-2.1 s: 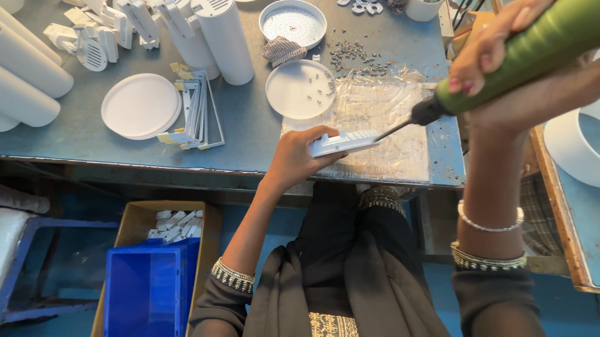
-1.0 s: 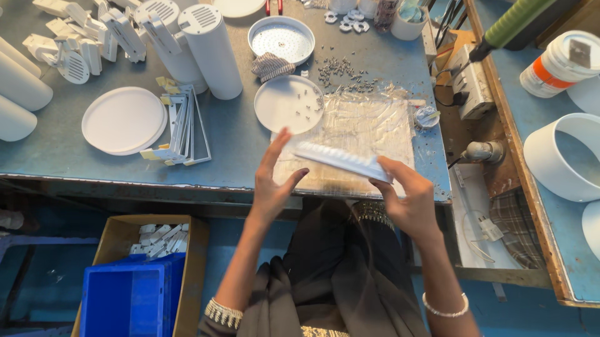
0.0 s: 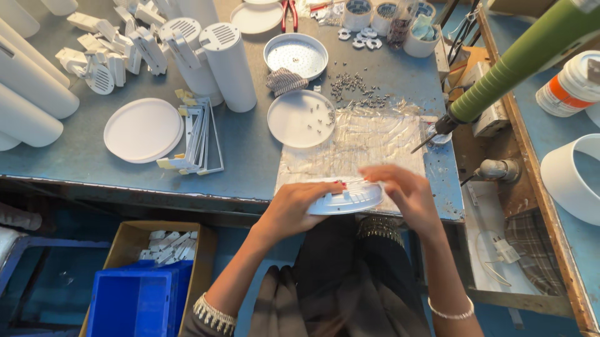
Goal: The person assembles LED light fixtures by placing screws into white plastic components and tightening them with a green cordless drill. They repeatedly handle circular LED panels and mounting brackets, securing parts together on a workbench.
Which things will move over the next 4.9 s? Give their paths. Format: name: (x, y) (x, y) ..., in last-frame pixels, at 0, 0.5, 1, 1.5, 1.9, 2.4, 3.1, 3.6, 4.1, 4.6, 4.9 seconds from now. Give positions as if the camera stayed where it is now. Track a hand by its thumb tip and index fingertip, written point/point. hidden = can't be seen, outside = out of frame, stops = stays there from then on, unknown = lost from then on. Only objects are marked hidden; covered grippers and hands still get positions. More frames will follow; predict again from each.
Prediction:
green electric screwdriver: (511, 66) (511, 66) (511, 66) (511, 66) (511, 66) (511, 66) (511, 66) (513, 103) (509, 192) (487, 176) (478, 179)
round white LED panel: (343, 198) (341, 193) (336, 190) (342, 191) (339, 188) (345, 188) (339, 184) (337, 184) (342, 186) stops
small metal screw: hidden hidden hidden (348, 117) (357, 200) (357, 199) (355, 192) (353, 188) (360, 189) (363, 187) (365, 188)
left hand: (332, 212)/(340, 188) (349, 208)/(353, 186) (343, 206)/(352, 187) (349, 205)/(354, 183) (347, 205)/(349, 181) (352, 203)/(353, 180) (353, 201)/(351, 178) (354, 198)/(349, 174) (360, 198)/(357, 174) stops
right hand: (377, 187)/(365, 176) (335, 110)/(330, 107) (338, 113)/(337, 113) (350, 118)/(351, 116) (365, 203)/(360, 201) (362, 201)/(361, 200) (514, 62)/(540, 48) (585, 61)/(560, 75) outside/(578, 195) outside/(542, 173) outside/(540, 150)

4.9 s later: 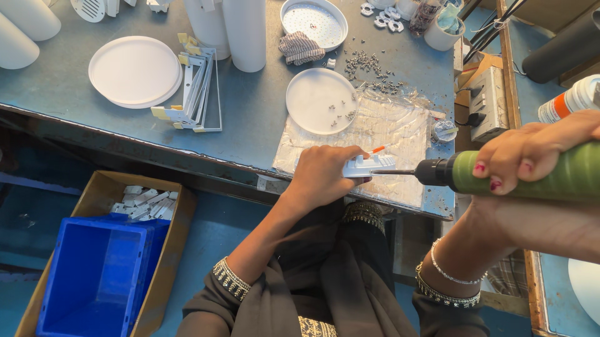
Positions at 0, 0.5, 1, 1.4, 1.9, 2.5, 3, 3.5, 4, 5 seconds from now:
green electric screwdriver: (520, 173) (525, 169) (551, 142) (579, 22) stops
round white LED panel: (352, 166) (351, 163) (334, 202) (345, 156) (394, 29) (394, 42) stops
round white LED panel: (314, 23) (314, 23) (314, 23) (314, 23) (314, 23) (314, 23) (317, 21) outside (359, 151) (386, 151)
left hand: (368, 180)/(366, 157) (370, 176)/(365, 155) (335, 227)/(350, 212) (332, 172)/(331, 153) outside/(371, 12) (375, 4)/outside (289, 10)/(283, 6) outside (322, 117)/(326, 110) (350, 150)/(354, 141)
right hand: outside/(568, 156) outside/(566, 145) outside/(562, 132) (546, 163)/(528, 164) (395, 146)/(392, 150) (396, 146)/(393, 150) (392, 146)/(389, 151) (389, 149)/(387, 154) (416, 150)/(397, 151) (423, 155)/(439, 148)

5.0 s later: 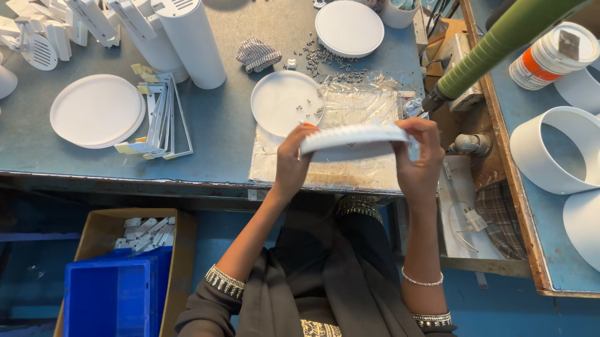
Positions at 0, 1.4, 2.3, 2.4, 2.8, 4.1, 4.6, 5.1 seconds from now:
green electric screwdriver: (497, 47) (499, 61) (445, 71) (442, 73) (436, 76) (445, 74) (427, 70) (431, 72)
round white LED panel: (354, 139) (344, 160) stops
left hand: (320, 146)/(323, 136) (343, 149)/(337, 151) (344, 147)/(337, 155) (344, 147)/(337, 155) (346, 149)/(339, 156) (353, 164)/(350, 157) (352, 164)/(348, 158) (350, 166)/(346, 160)
right hand: (389, 137)/(402, 128) (557, 81)/(469, 80) (476, 94)/(409, 83) (470, 96)/(407, 86) (379, 97)/(392, 92) (388, 99)/(394, 98) (374, 97)/(383, 89) (398, 76)/(405, 73)

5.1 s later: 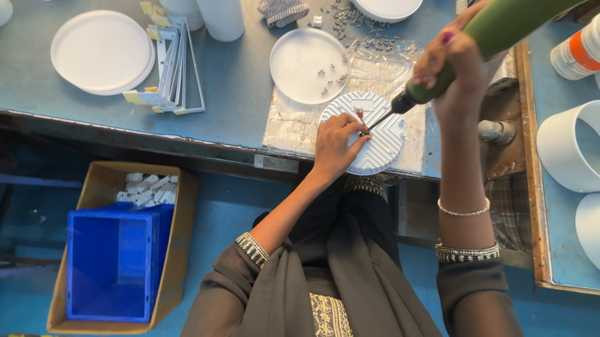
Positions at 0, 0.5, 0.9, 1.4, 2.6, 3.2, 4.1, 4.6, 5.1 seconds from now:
green electric screwdriver: (483, 39) (537, 50) (526, 43) outside stops
white ring housing: (574, 147) (574, 147) (574, 147) (574, 147) (574, 147) (574, 147) (574, 147) outside (519, 71)
white ring housing: (588, 229) (588, 229) (588, 229) (588, 229) (588, 229) (588, 229) (588, 229) outside (526, 96)
small dark metal fitting: (364, 134) (364, 136) (366, 132) (363, 132) (287, 91) (287, 92) (284, 92) (291, 94) (292, 92)
left hand: (368, 139)/(366, 132) (365, 132)/(362, 129) (364, 130)/(362, 127) (362, 130)/(361, 124) (285, 94)/(285, 88) (288, 93)/(287, 89) (282, 94)/(280, 89) (289, 96)/(287, 91) (291, 94)/(290, 90)
right hand: (452, 36)/(459, 33) (501, 46)/(503, 52) (480, 50)/(488, 38) (366, 137)/(363, 127) outside outside outside outside unknown

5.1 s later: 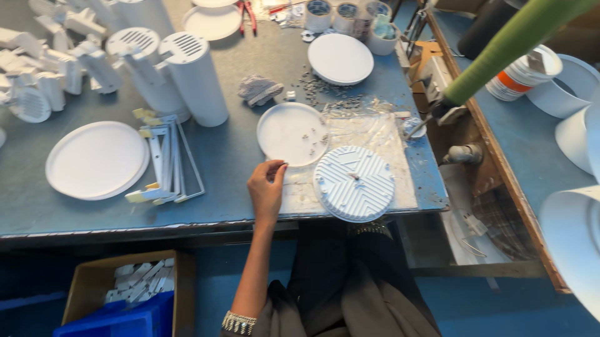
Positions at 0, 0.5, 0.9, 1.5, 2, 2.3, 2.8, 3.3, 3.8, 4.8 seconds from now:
green electric screwdriver: (506, 51) (506, 51) (506, 51) (506, 51) (475, 72) (530, 93) (565, 117) (555, 116) (558, 117) (552, 116)
white ring housing: (473, 113) (341, 38) (278, 73) stops
white ring housing: (486, 132) outside (219, 5) (223, 45) (223, 45) (223, 45) (223, 45) hidden hidden hidden
small dark metal fitting: (285, 164) (285, 161) (286, 163) (278, 163) (418, 216) (406, 195) (422, 190) stops
left hand: (284, 166)/(282, 162) (286, 162)/(283, 160) (286, 164)/(283, 161) (276, 168)/(275, 162) (406, 221)/(411, 213) (404, 201)/(407, 196) (426, 194)/(425, 188) stops

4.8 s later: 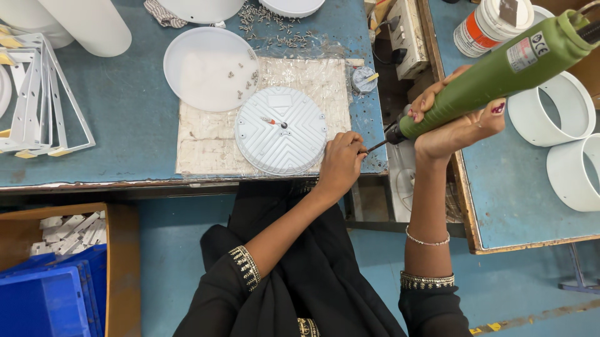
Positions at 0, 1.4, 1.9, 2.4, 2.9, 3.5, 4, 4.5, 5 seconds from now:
green electric screwdriver: (492, 77) (524, 93) (522, 87) (506, 82) (500, 98) (489, 82) (482, 71) (484, 70) (455, 1)
small dark metal fitting: (363, 152) (370, 148) (367, 148) (364, 146) (364, 147) (364, 148) (363, 146) (364, 146) (324, 176)
left hand: (365, 156)/(364, 151) (370, 153)/(370, 145) (365, 149)/(369, 146) (364, 149)/(366, 144) (364, 149)/(367, 145) (361, 148)/(365, 144) (362, 147)/(365, 144) (363, 143)/(365, 142) (322, 172)/(321, 168)
right hand: (512, 104)/(451, 88) (551, 122)/(474, 103) (549, 115)/(474, 94) (530, 104)/(467, 87) (454, 103)/(459, 97) (440, 90)/(449, 84) (461, 72)/(461, 70) (460, 83)/(457, 79) (327, 177)/(325, 166)

